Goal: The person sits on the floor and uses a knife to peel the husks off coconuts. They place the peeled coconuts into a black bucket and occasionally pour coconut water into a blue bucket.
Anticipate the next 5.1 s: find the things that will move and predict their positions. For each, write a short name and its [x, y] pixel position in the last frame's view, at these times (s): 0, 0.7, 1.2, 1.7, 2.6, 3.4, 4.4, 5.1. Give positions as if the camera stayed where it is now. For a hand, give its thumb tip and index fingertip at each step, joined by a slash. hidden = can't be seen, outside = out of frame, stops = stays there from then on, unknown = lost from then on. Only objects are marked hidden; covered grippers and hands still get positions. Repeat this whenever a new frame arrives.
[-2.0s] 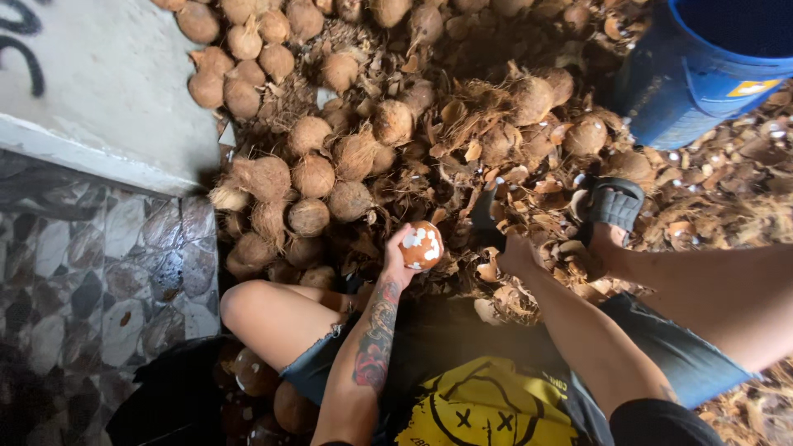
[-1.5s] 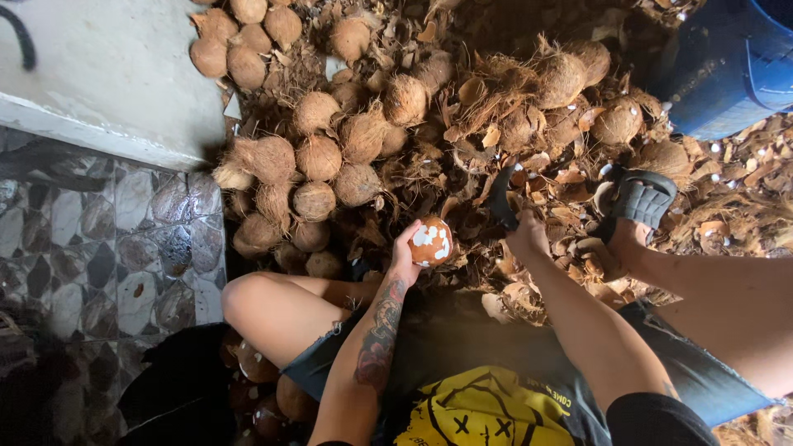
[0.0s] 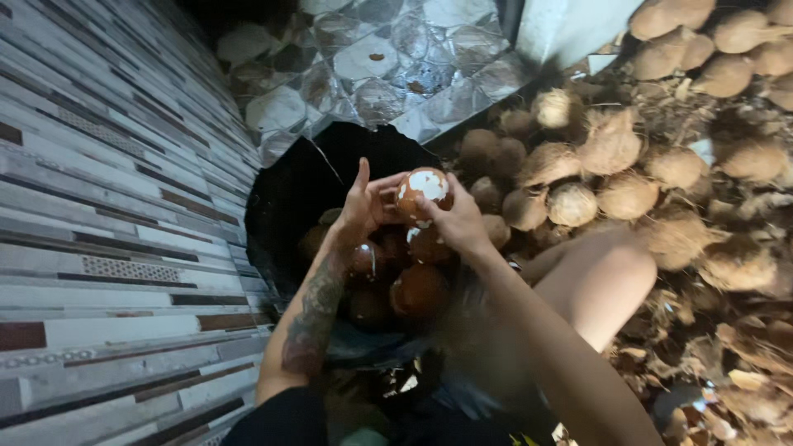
peeled coconut with white patches: [424, 195] [381, 172] [363, 178] [411, 215] stops
curved knife: hidden hidden hidden hidden [686, 427] [686, 427] [686, 427] [668, 425]
brown husked coconut: outside outside outside outside outside outside [656, 378] [645, 363]
left hand: [362, 160]/[414, 176] [352, 168]/[379, 181] [333, 166]/[349, 182] [494, 80]/[500, 86] [713, 363]/[705, 357] [683, 368]/[679, 362] [673, 344]/[657, 352] [658, 331]/[656, 343]
right hand: [411, 200]/[444, 178] [399, 206]/[408, 184] [437, 192]/[436, 176] [764, 331]/[770, 309] outside outside [643, 430]/outside outside

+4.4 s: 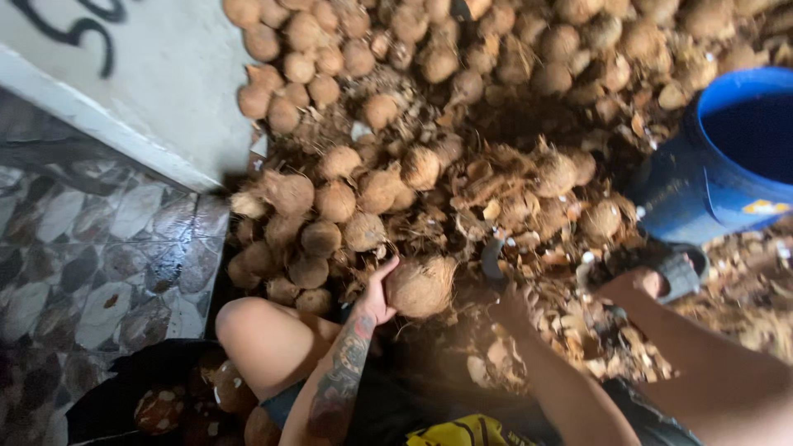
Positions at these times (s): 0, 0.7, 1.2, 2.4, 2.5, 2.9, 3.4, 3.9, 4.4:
curved knife: [493, 265] [491, 282] hidden [462, 311] [472, 306] [463, 319] [485, 273] hidden hidden
brown husked coconut: [419, 286] [411, 284] [415, 289] [418, 292] [421, 280] [416, 295] [427, 296] [451, 315] [429, 307]
fibrous strip of coconut husk: hidden hidden hidden hidden hidden hidden hidden [474, 289] [488, 278]
left hand: [399, 261]/[412, 268] [393, 261]/[412, 262] [413, 259]/[412, 275] [404, 266]/[425, 282] [403, 268]/[431, 286] [412, 271]/[407, 276] [407, 273]/[431, 283] [436, 271]/[447, 274] [480, 275]/[459, 260]
right hand: [486, 302]/[512, 290] [499, 323]/[503, 322] [467, 327]/[469, 327] [479, 338]/[477, 341] [499, 315]/[471, 317] [460, 350]/[457, 331] [471, 319]/[491, 293] [469, 287]/[460, 304] [527, 227]/[498, 276]

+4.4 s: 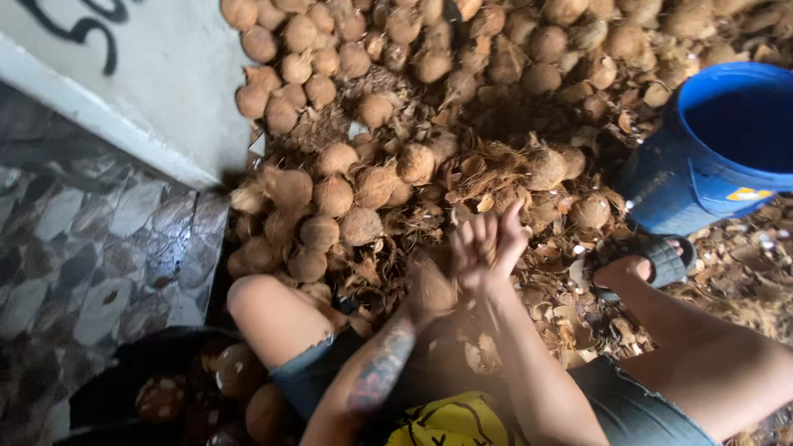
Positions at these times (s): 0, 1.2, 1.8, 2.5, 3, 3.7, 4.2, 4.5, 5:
curved knife: hidden [488, 273] [488, 273] [479, 279] [500, 240] [507, 266] [467, 277] [447, 297] [585, 304]
brown husked coconut: [432, 285] [436, 274] [427, 275] [409, 259] [417, 276] [413, 265] stops
fibrous strip of coconut husk: [488, 248] [553, 203] [531, 150] stops
left hand: [481, 257]/[460, 244] [420, 259]/[442, 265] [414, 259]/[434, 265] [386, 234]/[410, 242] [400, 254]/[415, 256] [396, 248]/[412, 247] [405, 253]/[421, 250] [396, 249]/[409, 248] [400, 247]/[409, 263]
right hand: [523, 202]/[497, 249] [587, 221]/[585, 214] [500, 235]/[498, 238] [473, 320]/[485, 301] [474, 294]/[474, 295] [465, 358]/[471, 370] [468, 354]/[471, 366] [474, 354]/[470, 346] [468, 351]/[481, 367]

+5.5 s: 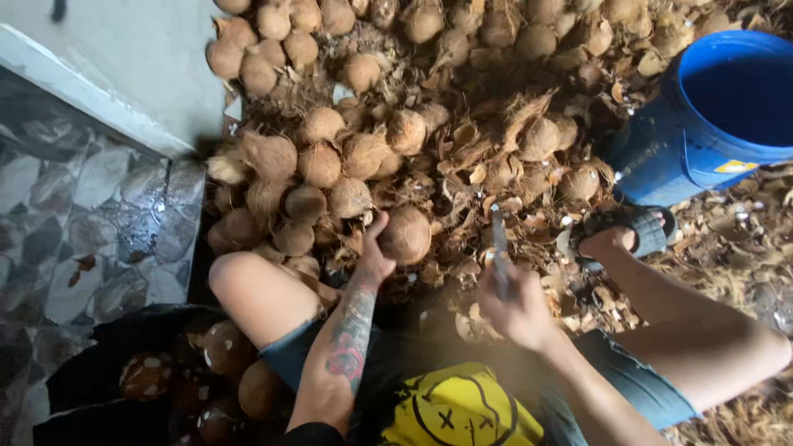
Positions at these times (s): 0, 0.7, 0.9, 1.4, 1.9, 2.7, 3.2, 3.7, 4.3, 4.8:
curved knife: [499, 248] [543, 248] [445, 262] [501, 278] [562, 294] [496, 276] [458, 266] [634, 326] [626, 325] [443, 272]
left hand: [384, 209]/[402, 211] [390, 219]/[397, 227] [387, 215]/[401, 222] [393, 216]/[402, 223] [399, 219]/[406, 227] [379, 216]/[399, 214] [399, 216]/[399, 215] [390, 227]/[424, 244] [398, 228]/[418, 237] [380, 216]/[410, 212]
right hand: [481, 296]/[477, 302] [469, 316]/[476, 316] [455, 319]/[465, 335] [454, 336]/[457, 315] [462, 318]/[464, 306] [483, 297]/[475, 303] [465, 313]/[467, 319] [501, 322]/[497, 338] [500, 318]/[497, 333] [461, 338]/[458, 308]

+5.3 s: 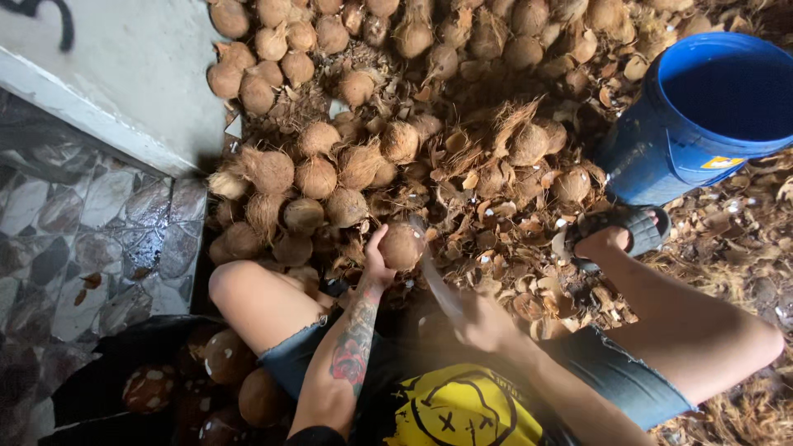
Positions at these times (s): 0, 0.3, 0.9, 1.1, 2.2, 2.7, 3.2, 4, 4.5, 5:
curved knife: [436, 280] [456, 250] [431, 272] [428, 277] [469, 261] [521, 273] [581, 287] [598, 302] [611, 315] [506, 255]
left hand: [378, 225]/[383, 227] [385, 222]/[403, 226] [384, 225]/[408, 228] [391, 226]/[404, 227] [383, 221]/[399, 226] [391, 226]/[395, 230] [395, 223]/[388, 228] [394, 233]/[403, 233] [399, 231]/[400, 232] [390, 225]/[390, 238]
right hand: [446, 325]/[453, 325] [464, 321]/[464, 332] [458, 334]/[448, 311] [452, 346]/[455, 359] [447, 316]/[453, 312] [460, 305]/[457, 313] [497, 281]/[491, 300] [449, 306]/[445, 324] [468, 322]/[461, 311] [480, 302]/[476, 302]

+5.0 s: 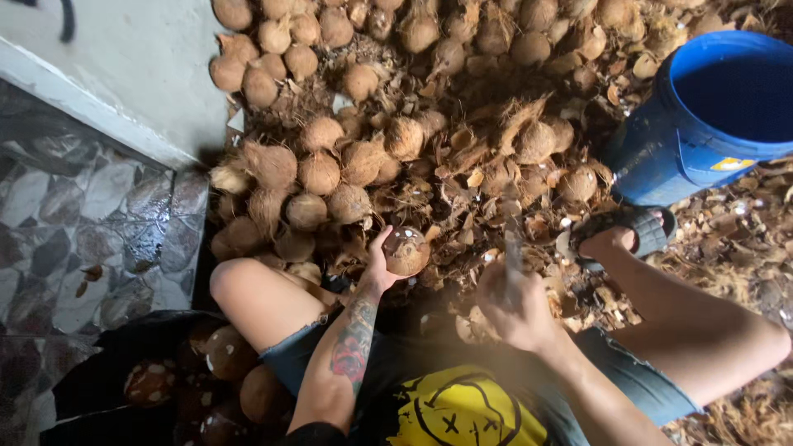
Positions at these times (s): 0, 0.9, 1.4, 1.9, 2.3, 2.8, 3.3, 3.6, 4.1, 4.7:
curved knife: [513, 258] hidden hidden [600, 275] [459, 281] [474, 287] [451, 275] [514, 261] [469, 246] [471, 251]
right hand: [486, 305]/[481, 305] [461, 324]/[467, 336] [474, 328]/[461, 315] [513, 283]/[521, 289] [456, 315]/[455, 294] [454, 320]/[455, 315] [460, 333]/[459, 315] [482, 301]/[491, 321] [469, 314]/[475, 317] [468, 314]/[472, 309]

